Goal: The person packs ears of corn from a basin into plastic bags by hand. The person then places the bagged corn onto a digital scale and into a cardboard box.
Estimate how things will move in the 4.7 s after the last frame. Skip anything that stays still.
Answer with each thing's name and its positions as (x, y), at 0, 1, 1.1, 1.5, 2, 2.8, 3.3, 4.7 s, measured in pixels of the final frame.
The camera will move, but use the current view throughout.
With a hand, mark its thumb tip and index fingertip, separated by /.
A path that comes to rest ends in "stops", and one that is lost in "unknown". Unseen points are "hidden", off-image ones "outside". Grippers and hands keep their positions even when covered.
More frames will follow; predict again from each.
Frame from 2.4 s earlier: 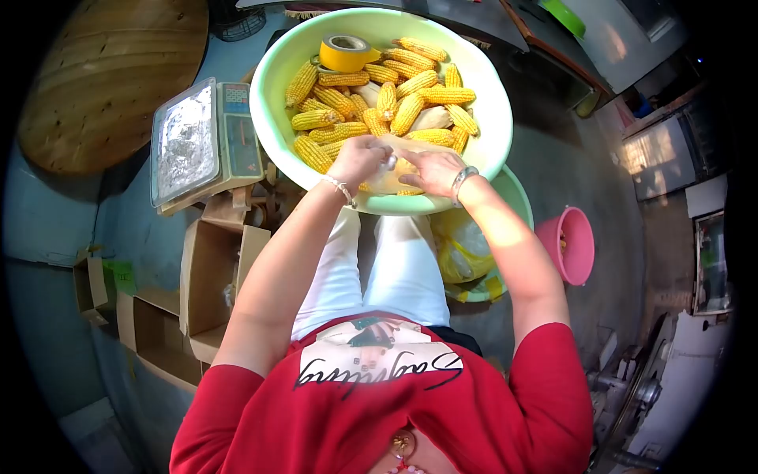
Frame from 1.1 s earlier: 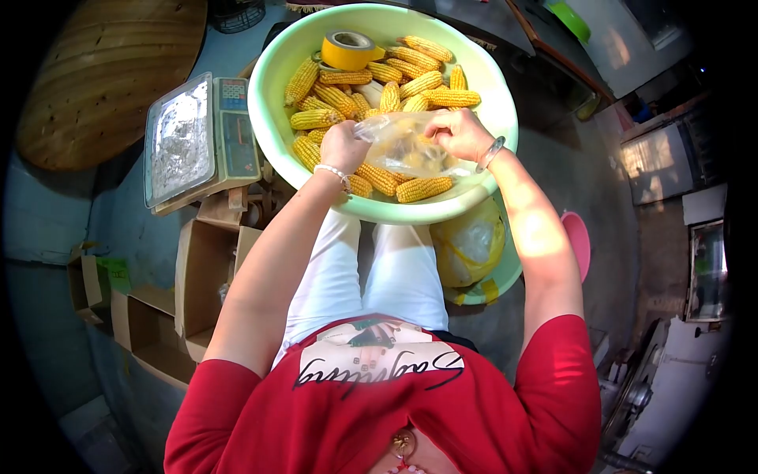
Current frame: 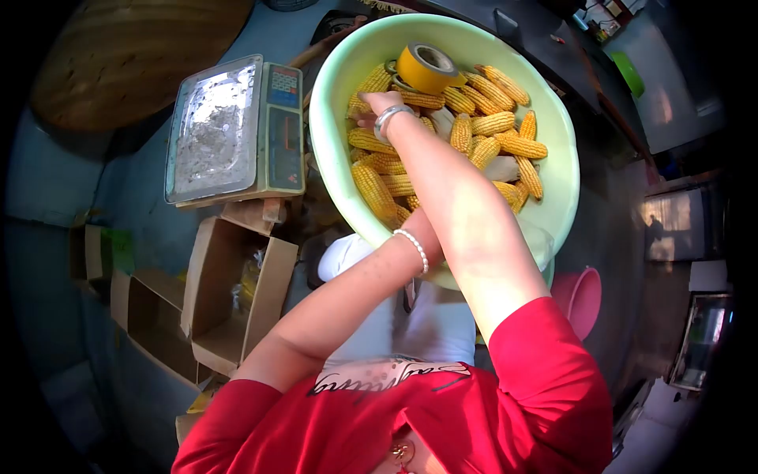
clear plastic bag: hidden (479, 232) (482, 229) (479, 227) (461, 212) (482, 197) (487, 207) (490, 240)
yellow ear of corn: (371, 90) (456, 98) (518, 128) (556, 223) (483, 226) (488, 214) (487, 221) (496, 286)
left hand: (483, 226)/(495, 199) (450, 237)/(448, 232) (455, 232)/(447, 225) (463, 208)/(446, 208) (458, 187)/(435, 200) (458, 194)/(440, 197) (448, 192)/(447, 182) (481, 197)/(479, 171)
right hand: (359, 95)/(364, 98) (467, 112)/(427, 81) (519, 121)/(470, 90) (528, 236)/(521, 179) (487, 227)/(477, 203) (511, 175)/(530, 159) (540, 206)/(534, 200) (561, 209)/(552, 200)

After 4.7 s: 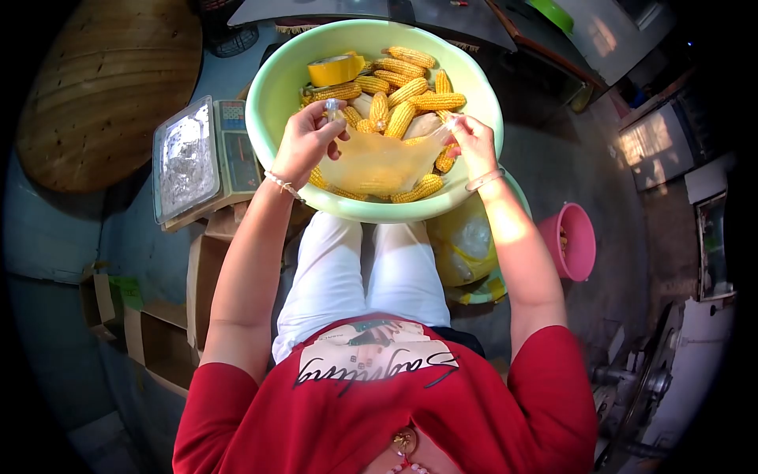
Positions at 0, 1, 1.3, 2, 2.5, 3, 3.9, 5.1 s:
clear plastic bag: (385, 162) (397, 183) (380, 164) (223, 93) (177, 143) (190, 135) (195, 145) (196, 149)
yellow ear of corn: (377, 181) (375, 183) (375, 184) (220, 119) (171, 152) (180, 136) (180, 152) (180, 152)
left hand: (343, 122)/(344, 110) (420, 165)/(415, 162) (387, 114)/(386, 119) (140, 44)/(160, 29) (129, 99)/(135, 96) (196, 145)/(193, 145) (213, 172)/(206, 167) (280, 265)/(281, 263)
right hand: (450, 121)/(444, 119) (425, 155)/(415, 130) (439, 169)/(434, 161) stops

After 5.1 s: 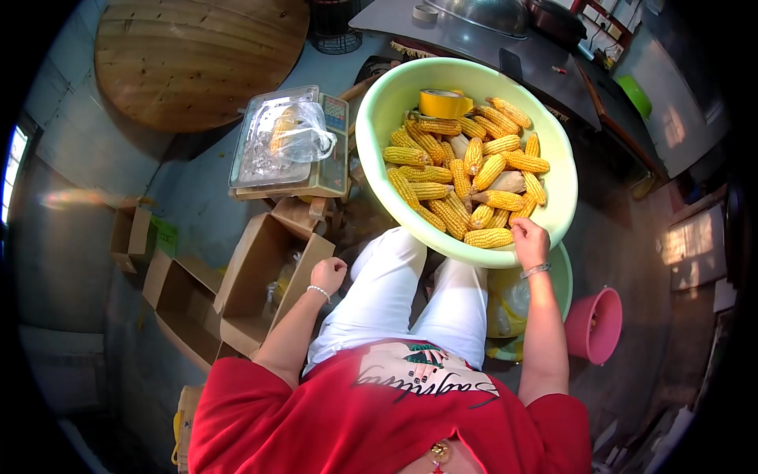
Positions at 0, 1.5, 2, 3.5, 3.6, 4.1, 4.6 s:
clear plastic bag: (296, 132) (296, 127) (297, 124) (475, 220) (475, 214) (472, 222) (481, 223)
yellow ear of corn: (283, 130) (283, 130) hidden (467, 224) (465, 220) (463, 224) (475, 229)
left hand: (343, 268)/(344, 266) (336, 141)/(318, 137) (292, 84)/(293, 92) (507, 180)/(500, 185) (489, 179)/(477, 180) (508, 197)/(502, 189) (475, 212)/(474, 205)
right hand: (515, 227)/(514, 222) (520, 234)/(514, 225) (520, 234)/(514, 225) (493, 200)/(482, 193) (506, 198)/(493, 193) (479, 197)/(478, 207) (486, 183)/(475, 191)

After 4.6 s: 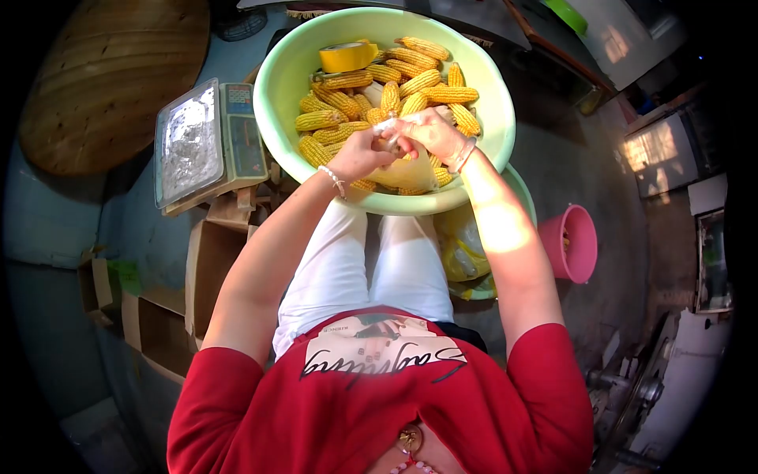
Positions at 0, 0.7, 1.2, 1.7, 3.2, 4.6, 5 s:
clear plastic bag: (403, 169) (394, 174) (387, 171) (387, 165) (287, 124) (233, 304) (239, 311)
yellow ear of corn: (400, 177) (390, 178) (394, 180) (389, 174) (292, 136) (237, 302) (242, 311)
left hand: (393, 159)/(390, 151) (386, 151)/(396, 150) (377, 151)/(371, 148) (384, 136)/(378, 132) (292, 73)/(312, 80) (222, 314)/(225, 311) (231, 323)/(237, 325)
right hand: (393, 124)/(385, 137) (401, 146)/(397, 146) (402, 164)/(393, 157) (397, 135)/(390, 125) (428, 157)/(424, 156) (426, 163)/(425, 164) (426, 164)/(425, 165)

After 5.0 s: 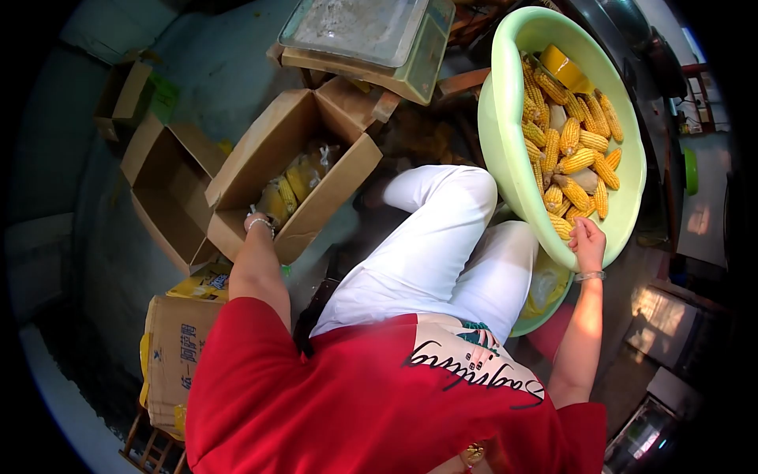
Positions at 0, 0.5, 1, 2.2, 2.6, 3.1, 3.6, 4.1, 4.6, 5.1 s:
clear plastic bag: hidden hidden hidden hidden hidden hidden hidden (538, 288) (599, 294) (597, 297)
open cardboard box: (293, 174) (293, 174) (286, 171) (333, 174) stops
left hand: (256, 211)/(260, 215) (258, 201)/(255, 206) (316, 204)/(311, 198) (571, 208)/(578, 201) (588, 233)/(588, 226) (586, 232)/(584, 226) (585, 234)/(584, 229) (584, 234)/(584, 227) (588, 245)/(589, 231) (605, 282)/(598, 279)

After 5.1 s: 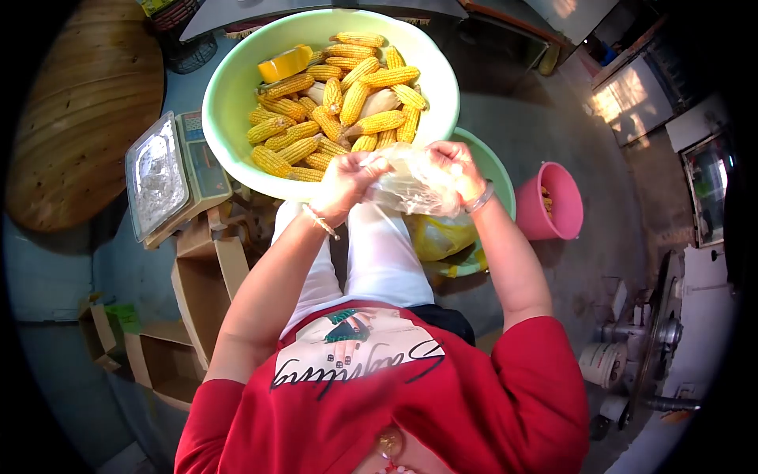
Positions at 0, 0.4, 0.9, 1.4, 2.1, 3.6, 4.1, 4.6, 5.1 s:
clear plastic bag: (409, 181) (383, 167) (374, 174) (364, 158) (311, 180) (327, 153) (319, 160) (332, 135) (335, 143)
yellow ear of corn: (283, 107) (283, 107) (283, 107) (283, 107) (283, 107) (277, 104) (278, 105) (314, 125) (325, 98)
left hand: (386, 168)/(388, 171) (367, 161)/(370, 161) (348, 157)/(345, 154) (282, 133)/(287, 133) (277, 135)/(278, 124) (311, 147)/(303, 154) (306, 147)/(303, 153) (307, 149)/(304, 155) (308, 143)/(303, 155)
right hand: (428, 152)/(418, 156) (397, 149)/(403, 117) (395, 139)/(388, 135) (436, 120)/(424, 115) (313, 168)/(314, 153) (282, 112)/(295, 99) (284, 120)/(297, 106) (340, 128)/(340, 120) (323, 116)/(326, 101)

